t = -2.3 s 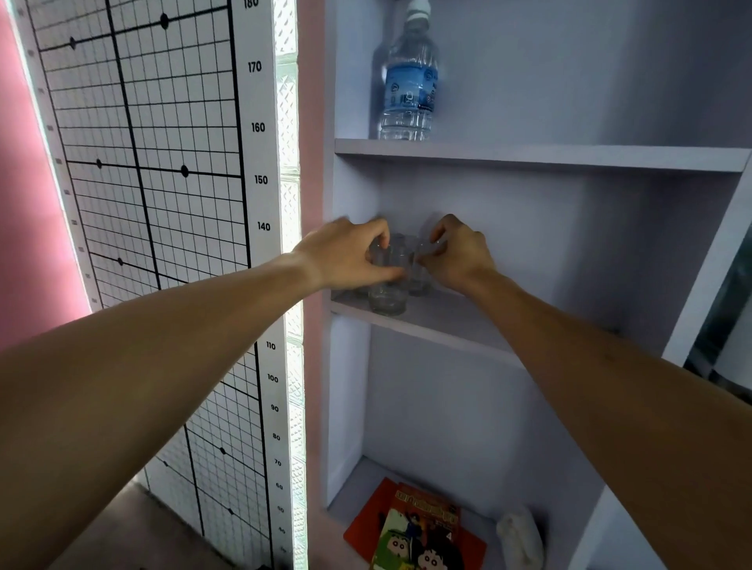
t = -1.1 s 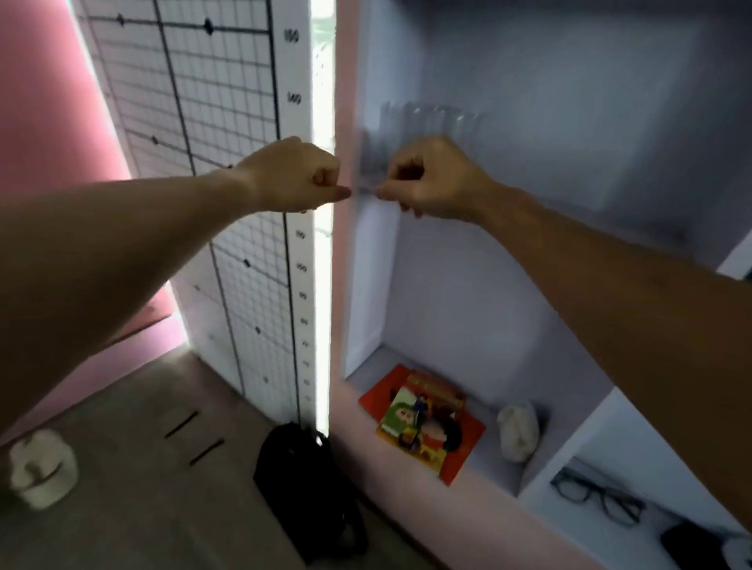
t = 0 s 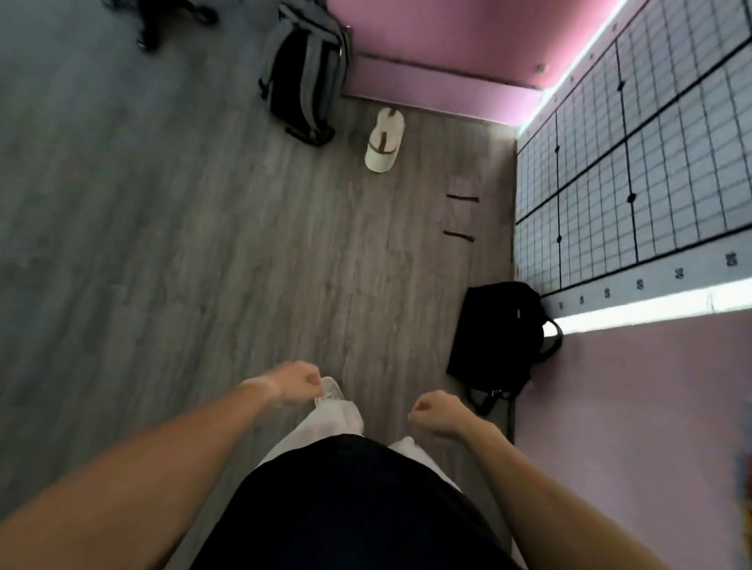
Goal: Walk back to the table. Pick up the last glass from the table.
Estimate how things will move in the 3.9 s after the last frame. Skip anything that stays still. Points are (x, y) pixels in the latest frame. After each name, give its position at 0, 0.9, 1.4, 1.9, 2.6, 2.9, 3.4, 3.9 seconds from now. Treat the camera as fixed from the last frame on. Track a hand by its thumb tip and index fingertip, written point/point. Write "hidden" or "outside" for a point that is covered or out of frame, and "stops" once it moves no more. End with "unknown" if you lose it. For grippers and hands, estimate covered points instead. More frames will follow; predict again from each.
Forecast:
left hand: (322, 391)/(313, 394) (266, 146)/(266, 156) (175, 75)/(172, 79) outside/(103, 1) outside outside outside outside
right hand: (415, 417)/(416, 424) (350, 138)/(354, 151) (255, 49)/(264, 63) outside outside outside outside outside

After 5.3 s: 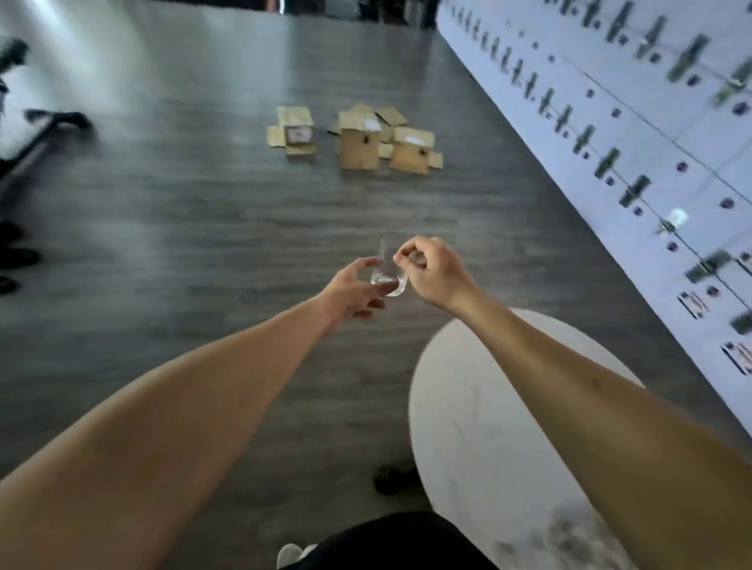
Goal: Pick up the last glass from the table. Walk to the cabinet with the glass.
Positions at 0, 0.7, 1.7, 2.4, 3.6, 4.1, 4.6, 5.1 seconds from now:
clear drinking glass: (391, 266) (56, 60) outside outside hidden hidden hidden hidden
left hand: (393, 282)/(380, 260) (69, 75)/(49, 58) outside outside unknown
right hand: (390, 254)/(393, 257) (37, 30)/(51, 39) outside outside unknown

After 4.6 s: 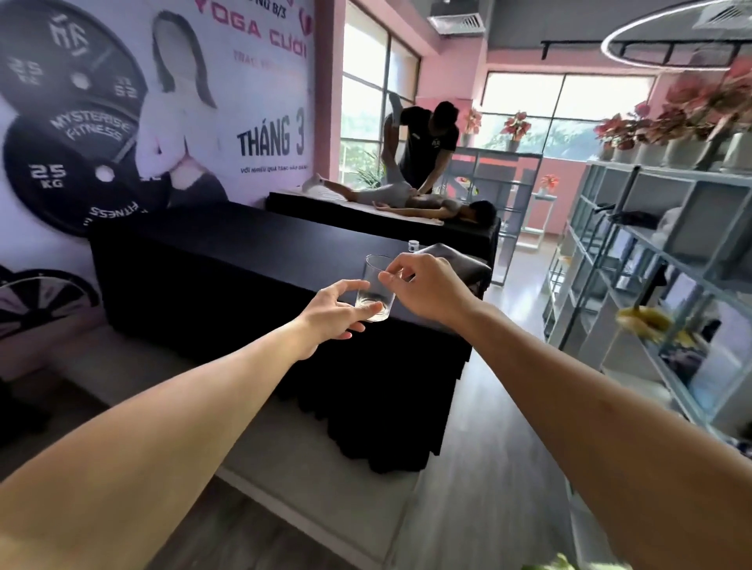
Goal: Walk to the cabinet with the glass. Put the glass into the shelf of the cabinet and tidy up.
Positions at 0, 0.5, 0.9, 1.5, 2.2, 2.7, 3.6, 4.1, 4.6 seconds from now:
clear drinking glass: (376, 288) (280, 225) (199, 198) (61, 177) outside outside outside outside outside
left hand: (380, 300)/(368, 280) (286, 235)/(279, 227) (207, 208)/(196, 202) (69, 189)/(51, 183) outside outside outside outside outside
right hand: (377, 271)/(380, 277) (283, 215)/(285, 221) (201, 189)/(203, 194) (60, 170)/(63, 176) outside outside outside outside outside

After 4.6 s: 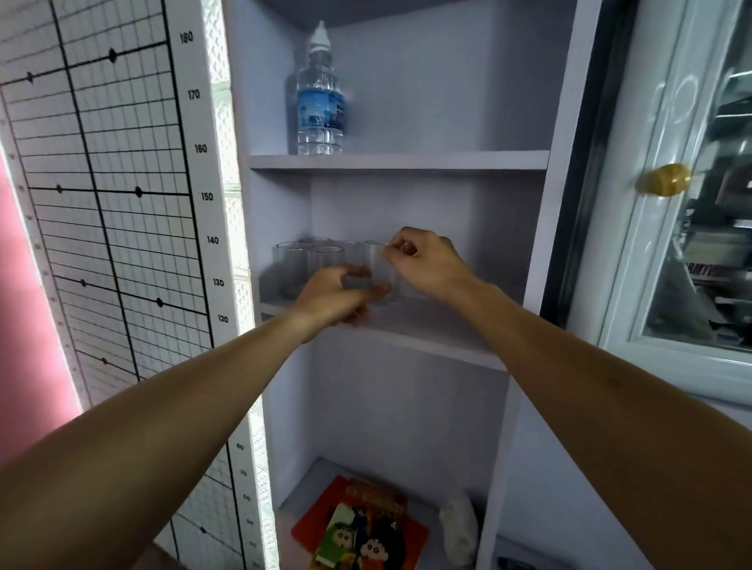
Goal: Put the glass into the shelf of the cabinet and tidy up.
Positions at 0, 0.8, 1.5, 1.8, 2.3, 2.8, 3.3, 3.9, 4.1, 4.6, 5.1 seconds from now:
clear drinking glass: (378, 271) (379, 270) (369, 267) (359, 267) (357, 264) stops
clear drinking glass: (290, 269) (290, 269) (290, 269) (290, 269) (290, 269) (290, 269) (290, 269) (298, 264) (293, 267) (362, 272) (432, 286)
clear drinking glass: (327, 261) (327, 261) (327, 261) (327, 261) (332, 268) (405, 281) (399, 274) (393, 268) stops
left hand: (390, 286)/(371, 275) (389, 292)/(352, 305) (384, 302)/(369, 308) (355, 301)/(327, 313) (330, 289)/(313, 294) (398, 299)/(392, 294) (398, 301)/(402, 280) (302, 295)/(297, 300) (290, 289)/(287, 291) (378, 293)/(357, 271) (436, 306)/(427, 293)
right hand: (387, 248)/(388, 257) (387, 264)/(393, 251) (392, 266)/(386, 257) (365, 253)/(358, 247) (335, 267)/(339, 263) (411, 266)/(415, 265) (420, 276)/(419, 261) (316, 258)/(308, 246) (306, 258)/(302, 252) (390, 254)/(383, 260) (448, 266)/(450, 269)

